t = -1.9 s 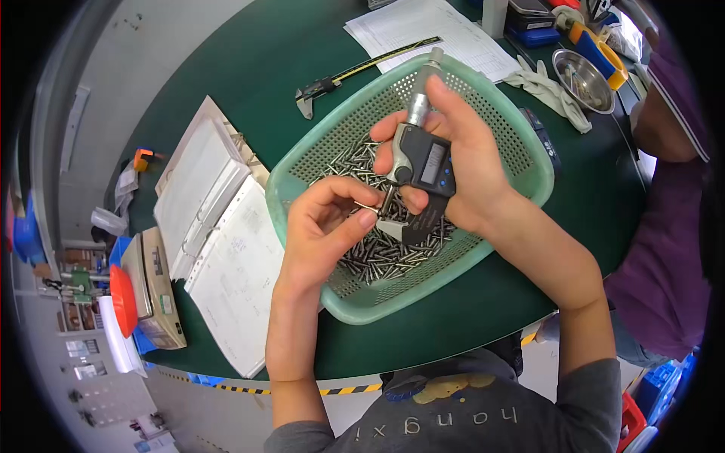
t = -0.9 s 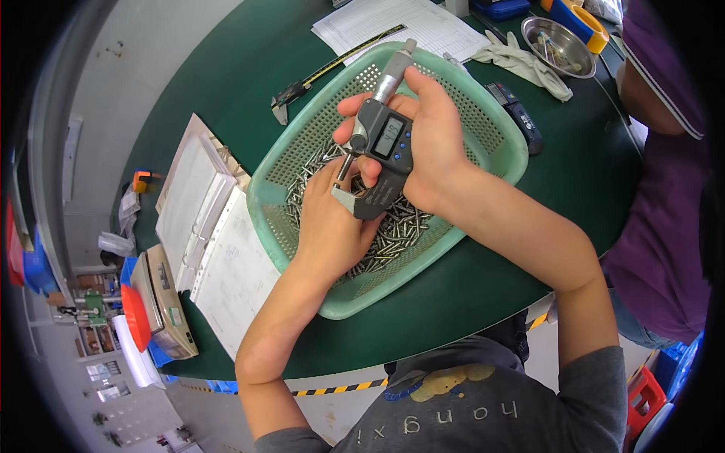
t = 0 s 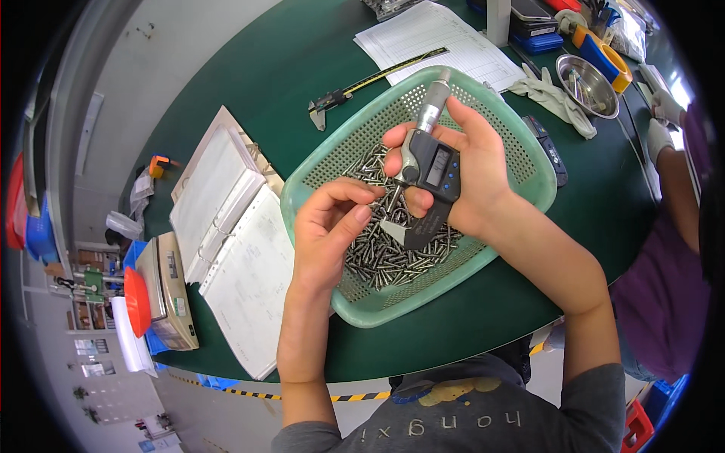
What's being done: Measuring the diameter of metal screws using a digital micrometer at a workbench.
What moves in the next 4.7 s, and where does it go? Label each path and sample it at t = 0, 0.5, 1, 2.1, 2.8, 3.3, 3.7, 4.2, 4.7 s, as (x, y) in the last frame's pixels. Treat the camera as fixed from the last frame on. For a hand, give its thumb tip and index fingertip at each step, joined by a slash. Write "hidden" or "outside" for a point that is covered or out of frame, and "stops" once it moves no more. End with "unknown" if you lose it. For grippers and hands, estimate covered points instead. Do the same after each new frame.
digital micrometer: (431, 162) (434, 160) (434, 164) (427, 171) (430, 153) (477, 134) (488, 121) (457, 150) (440, 164)
small metal screw: (372, 204) (377, 206) (382, 212) (383, 218) hidden hidden hidden hidden hidden
small metal screw: hidden hidden hidden hidden hidden hidden hidden (394, 179) (375, 189)
left hand: (367, 210)/(367, 197) (367, 206)/(378, 198) (376, 206)/(385, 207) (375, 219)/(382, 209) (387, 217)/(386, 203) (465, 212)/(472, 200) (456, 201)/(459, 191) (392, 187)/(388, 178) (359, 196)/(359, 188)
right hand: (453, 97)/(393, 138) (456, 98)/(397, 136) (452, 100)/(394, 140) (435, 89)/(393, 150) (448, 93)/(389, 123) (480, 78)/(435, 96) (484, 76)/(450, 88) (469, 89)/(413, 120) (456, 100)/(394, 145)

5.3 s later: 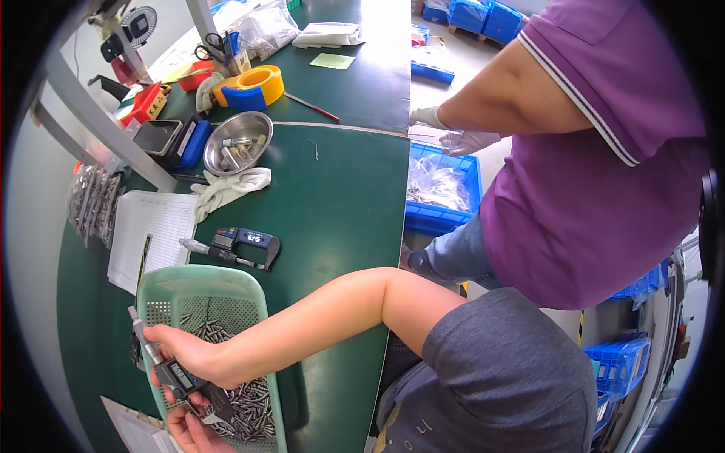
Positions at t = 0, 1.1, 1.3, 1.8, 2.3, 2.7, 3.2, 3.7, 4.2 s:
digital micrometer: (177, 376) (188, 361) (190, 363) (190, 360) (191, 356) (192, 362) (190, 374) (184, 362) (183, 346)
left hand: (189, 416)/(181, 404) (209, 412)/(198, 406) (211, 416)/(200, 412) (206, 414)/(201, 405) (202, 410)/(205, 402) (210, 409)/(211, 401) (214, 412)/(217, 406) (199, 405)/(193, 401) (242, 392)/(232, 386)
right hand: (149, 326)/(162, 379) (154, 313)/(162, 366) (156, 315)/(164, 369) (155, 313)/(163, 367) (156, 311)/(164, 365) (153, 318)/(166, 370) (144, 327)/(172, 380) (149, 318)/(159, 373) (158, 302)/(155, 350)

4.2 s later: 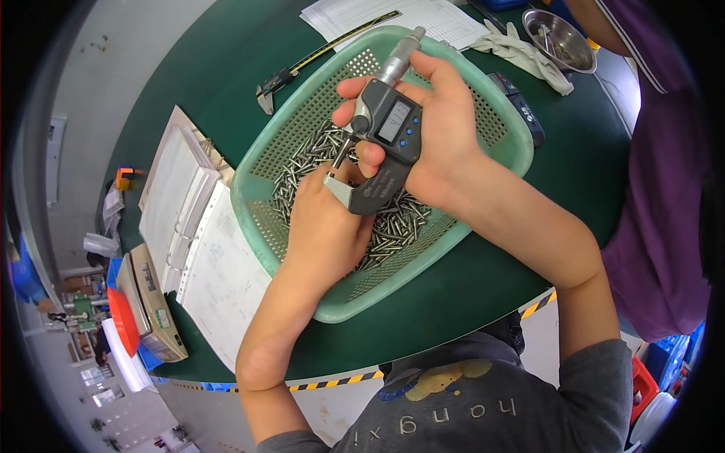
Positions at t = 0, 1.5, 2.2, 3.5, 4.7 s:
digital micrometer: (387, 118) (381, 146) (376, 141) (385, 135) (382, 143)
small metal screw: hidden (328, 208) (306, 195) hidden hidden
small metal screw: hidden hidden hidden (319, 198) (331, 206)
left hand: (365, 211)/(368, 198) (331, 220)/(330, 199) (313, 206)/(306, 186) (315, 198)/(307, 187) (338, 219)/(336, 197)
right hand: (415, 57)/(345, 91) (395, 60)/(332, 126) (393, 57)/(322, 120) (409, 58)/(336, 109) (395, 49)/(334, 128)

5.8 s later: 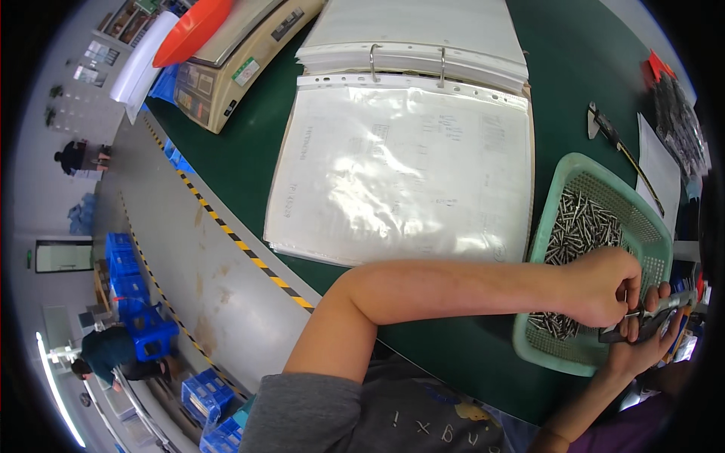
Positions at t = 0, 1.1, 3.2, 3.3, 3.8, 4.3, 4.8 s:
digital micrometer: (648, 322) (649, 319) (644, 317) (644, 317) (644, 315) (638, 313) (635, 312)
small metal screw: (634, 314) hidden hidden (630, 310) (619, 295) (609, 293) (603, 285)
right hand: (674, 310)/(663, 289) (671, 309)/(661, 288) (667, 303)/(656, 282) (667, 303)/(656, 281) (674, 303)/(656, 280) (672, 303)/(653, 274) (671, 299)/(648, 273)

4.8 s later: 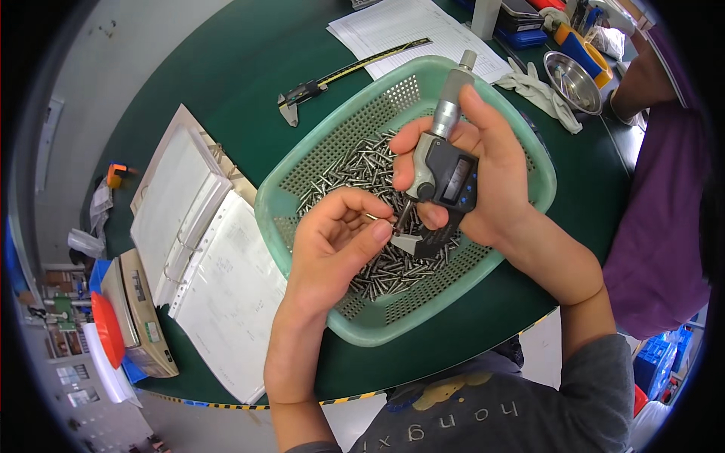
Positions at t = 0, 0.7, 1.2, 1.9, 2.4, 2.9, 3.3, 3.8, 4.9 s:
digital micrometer: (445, 173) (441, 175) (440, 174) (439, 172) (473, 145) (484, 127) (480, 130) stops
small metal screw: (377, 219) (376, 221) (377, 223) (382, 216) (423, 192) (437, 179) stops
left hand: (388, 227)/(385, 208) (386, 229)/(383, 211) (387, 231)/(384, 212) (363, 202)/(374, 190) (401, 186)/(402, 174) (412, 181)/(408, 175) (411, 181)/(408, 179) (412, 183)/(412, 182) (413, 185)/(412, 184)
right hand: (473, 89)/(398, 142) (473, 88)/(394, 147) (471, 86)/(396, 146) (470, 89)/(398, 145) (482, 85)/(430, 104) (486, 82)/(443, 99) stops

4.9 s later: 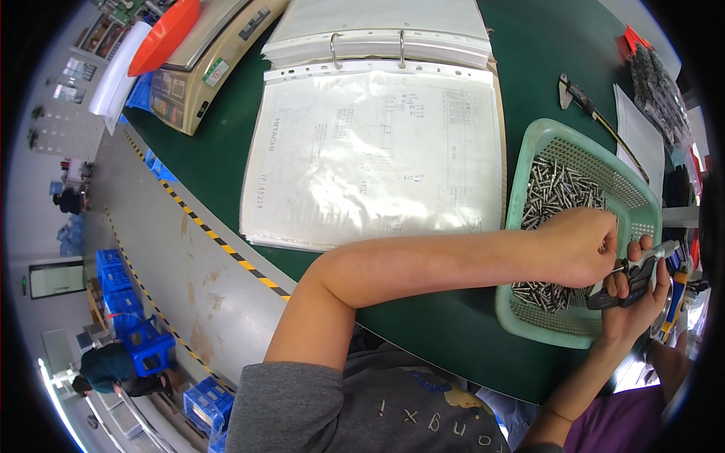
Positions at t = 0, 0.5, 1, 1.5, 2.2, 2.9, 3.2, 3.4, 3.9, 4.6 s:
left hand: (607, 258)/(601, 253) (608, 257)/(601, 253) (608, 258)/(602, 253) (608, 257)/(601, 253) (608, 258)/(603, 254) (608, 258)/(602, 254) (607, 258)/(599, 254) (607, 257)/(600, 254) (617, 246)/(610, 240) (614, 257)/(610, 256)

